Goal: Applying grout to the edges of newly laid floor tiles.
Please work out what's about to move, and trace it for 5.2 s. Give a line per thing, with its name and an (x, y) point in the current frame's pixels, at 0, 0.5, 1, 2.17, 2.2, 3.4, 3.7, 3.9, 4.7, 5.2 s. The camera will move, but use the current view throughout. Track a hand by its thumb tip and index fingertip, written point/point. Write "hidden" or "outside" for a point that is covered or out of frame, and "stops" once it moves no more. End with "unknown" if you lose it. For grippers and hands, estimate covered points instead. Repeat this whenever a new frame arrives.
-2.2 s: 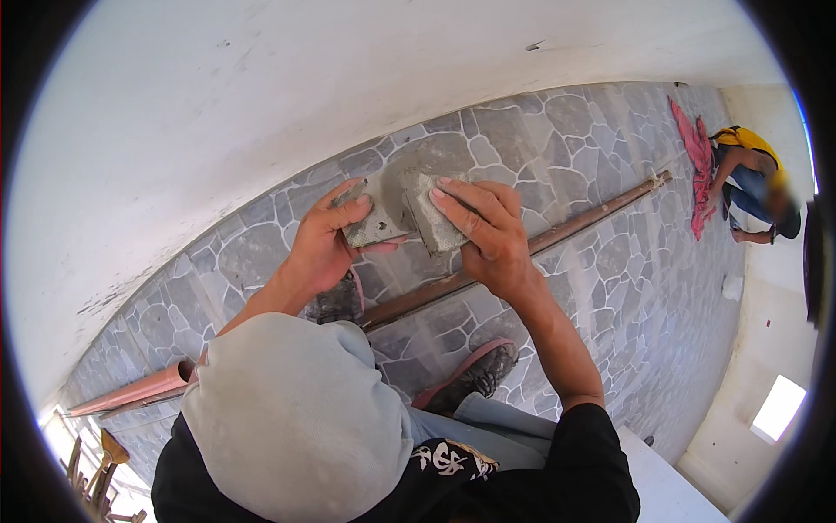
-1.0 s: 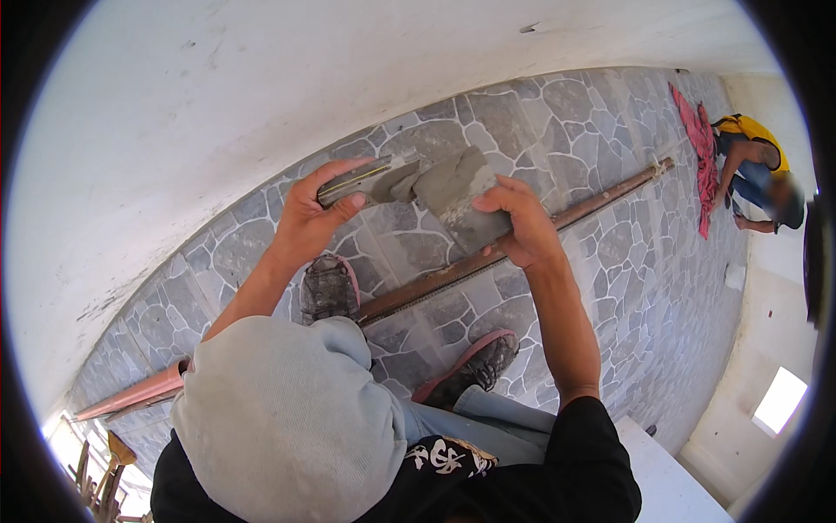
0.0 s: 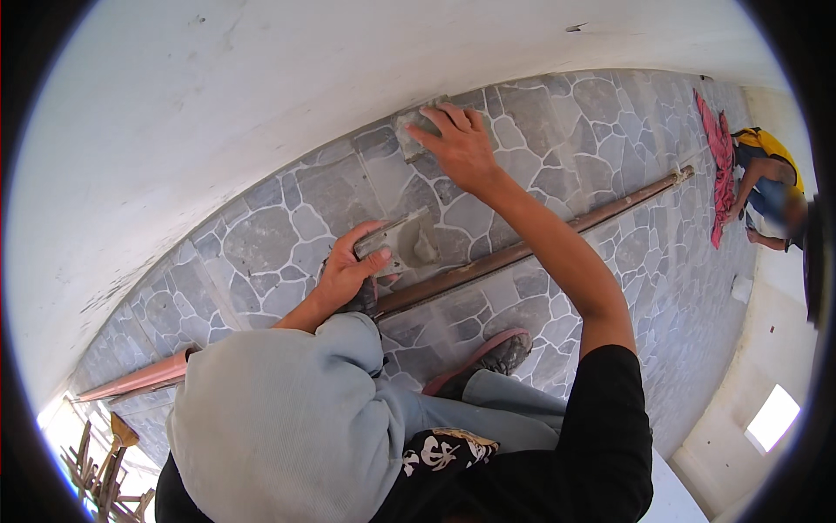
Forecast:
grout-covered putty scraper: (397, 245) (392, 241) (396, 237) (382, 236) (381, 235) (367, 196) (369, 180) (377, 183) (376, 235) (377, 234)
black-handled putty scraper: (422, 131) (456, 120) (461, 116) (450, 117) (448, 116) (484, 145) (466, 183) (461, 176) (439, 122) (422, 134)
left hand: (389, 251)/(393, 227) (386, 247)/(391, 223) (385, 247)/(389, 221) (364, 244)/(371, 218) (363, 242)/(370, 217) (349, 205)/(355, 186) (355, 184)/(355, 165) (363, 189)/(362, 168) (364, 238)/(366, 220) (365, 239)/(369, 219)
right hand: (440, 141)/(414, 126) (473, 136)/(445, 116) (481, 116)/(481, 102) (439, 117)/(467, 118) (441, 116)/(466, 118) (484, 141)/(496, 125) (468, 191)/(471, 161) (463, 188)/(466, 155) (440, 117)/(456, 116) (429, 129)/(450, 126)

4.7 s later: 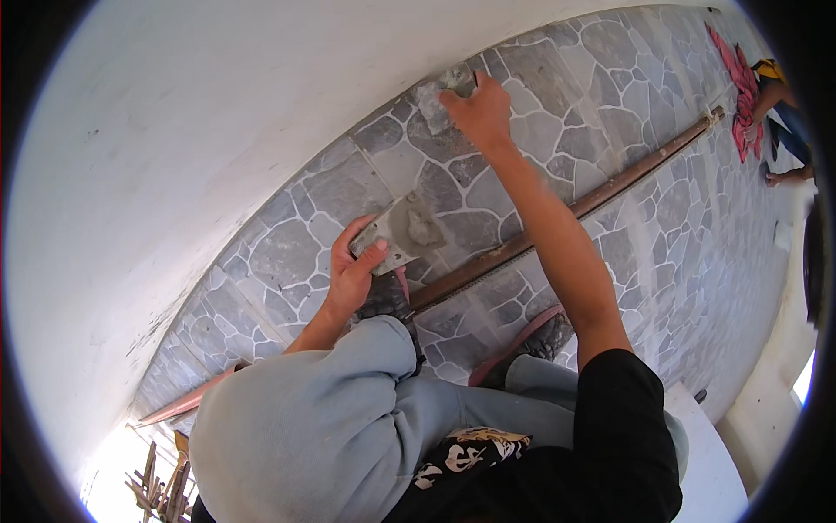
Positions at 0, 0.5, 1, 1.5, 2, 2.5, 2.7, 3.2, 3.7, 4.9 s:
grout-covered putty scraper: (397, 233) (398, 232) (400, 232) (396, 235) (396, 233) (392, 225) (393, 224) (398, 225) (400, 184) (377, 191)
black-handled putty scraper: (444, 99) (428, 116) (406, 127) (396, 135) (548, 58) (587, 87) (593, 88) (629, 94) (519, 149) (534, 126)
left hand: (384, 240)/(385, 218) (386, 240)/(388, 217) (383, 241)/(385, 218) (374, 242)/(378, 214) (373, 242)/(379, 215) (373, 236)/(376, 210) (375, 235)/(376, 210) (377, 235)/(382, 210) (373, 195)/(379, 170) (362, 203)/(360, 180)
right hand: (443, 94)/(461, 89) (433, 109)/(456, 102) (413, 118)/(437, 110) (400, 128)/(422, 123) (541, 60)/(562, 56) (619, 96)/(597, 68) (625, 98)/(600, 68) (631, 93)/(590, 68) (537, 113)/(513, 95) (548, 123)/(548, 122)

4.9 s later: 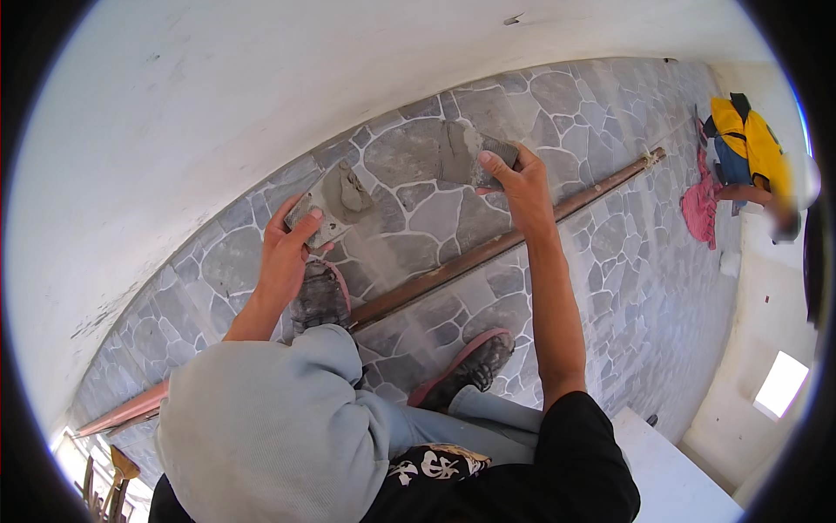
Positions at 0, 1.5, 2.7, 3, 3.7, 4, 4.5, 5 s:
grout-covered putty scraper: (330, 203) (340, 200) (354, 200) (341, 187) (328, 256) (319, 267) stops
black-handled putty scraper: (474, 156) (480, 141) (439, 187) (454, 203) (490, 93) (472, 97) (486, 95) (434, 111)
left hand: (316, 211)/(316, 192) (335, 218)/(341, 193) (343, 195)/(352, 175) (320, 181)/(328, 170) (309, 257)/(320, 239) (297, 267)/(309, 251) stops
right hand: (487, 152)/(488, 153) (485, 163)/(473, 147) (469, 202)/(440, 167) (478, 217)/(454, 191) (490, 102)/(494, 99) (470, 109)/(475, 102) (478, 111)/(482, 101) (439, 128)/(446, 110)

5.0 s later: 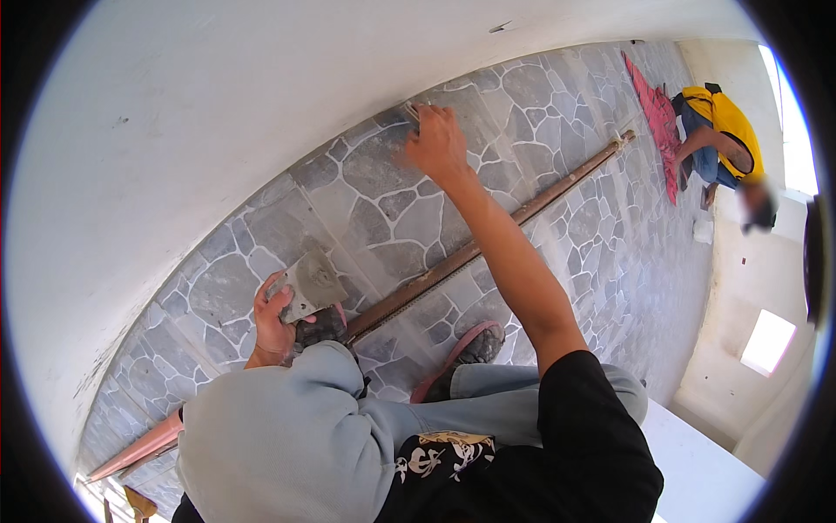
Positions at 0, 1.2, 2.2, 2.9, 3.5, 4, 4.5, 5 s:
grout-covered putty scraper: (308, 285) (308, 284) (310, 281) (292, 262) (262, 304) (250, 279) (275, 272) (266, 278)
black-handled putty scraper: (413, 114) (427, 103) (424, 100) (390, 117) (515, 88) (458, 88) (391, 123) (354, 148)
left hand: (286, 285)/(294, 269) (287, 286)/(295, 269) (285, 284)/(294, 266) (267, 269)/(272, 249) (245, 319)/(241, 286) (222, 278)/(241, 257) (246, 266)/(265, 252) (238, 274)/(255, 261)
right hand: (419, 132)/(425, 112) (428, 122)/(434, 96) (402, 134)/(413, 107) (381, 138)/(383, 124) (504, 96)/(503, 90) (473, 99)/(471, 82) (389, 148)/(392, 122) (350, 173)/(354, 139)

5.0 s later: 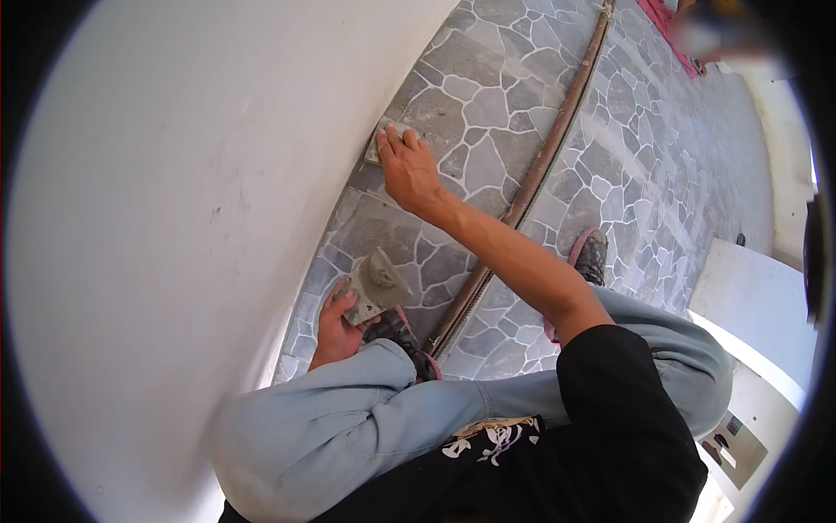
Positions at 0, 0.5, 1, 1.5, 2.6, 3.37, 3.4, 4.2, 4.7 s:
grout-covered putty scraper: (374, 286) (375, 273) (354, 245) (367, 249) (392, 290) (373, 305) (378, 301) (368, 304) (367, 292)
black-handled putty scraper: (387, 140) (377, 167) (389, 167) (424, 220) (468, 122) (378, 136) (380, 146) (361, 186) (362, 217)
left hand: (347, 296)/(356, 277) (350, 278)/(363, 259) (332, 254)/(337, 241) (344, 246)/(348, 233) (374, 303)/(375, 282) (350, 312)/(354, 293) (352, 308)/(356, 289) (345, 306)/(357, 280) (342, 298)/(356, 279)
right hand: (395, 162)/(382, 133) (404, 166)/(389, 149) (416, 179)/(386, 162) (463, 217)/(415, 215) (463, 131)/(458, 122) (400, 149)/(386, 116) (399, 160)/(385, 127) (382, 191)/(365, 166) (379, 229)/(350, 206)

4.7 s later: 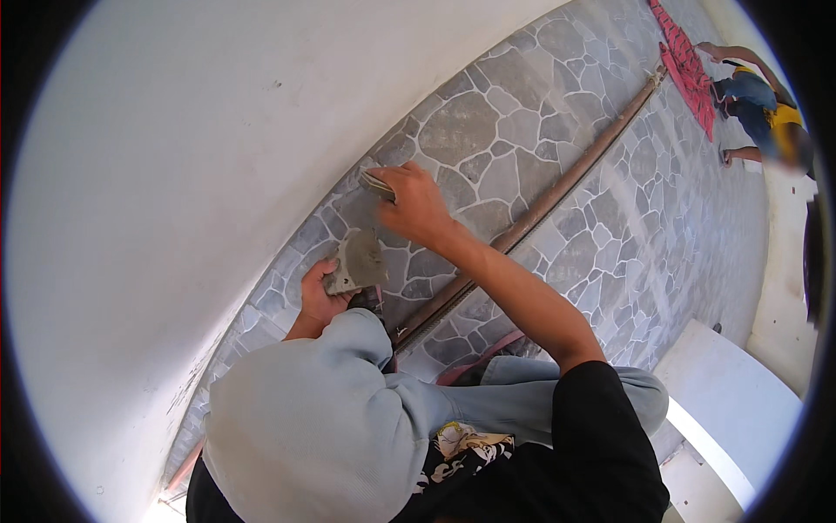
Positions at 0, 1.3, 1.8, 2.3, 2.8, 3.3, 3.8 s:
grout-covered putty scraper: (355, 263) (336, 274) (334, 274) (336, 265) (378, 150) (493, 12) (601, 91)
black-handled putty scraper: (379, 186) (452, 98) (406, 139) (390, 179) (540, 151) (596, 77) (611, 84)
left hand: (329, 260)/(348, 246) (302, 276)/(327, 257) (305, 280)/(329, 255) (309, 264)/(333, 247) (349, 167)/(383, 143) (452, 23)/(505, 6) (597, 75)/(598, 88)
right hand: (391, 203)/(371, 171) (455, 116)/(453, 95) (412, 165)/(409, 136) (413, 201)/(390, 174) (559, 174)/(538, 128) (604, 109)/(599, 97) (624, 80)/(611, 84)

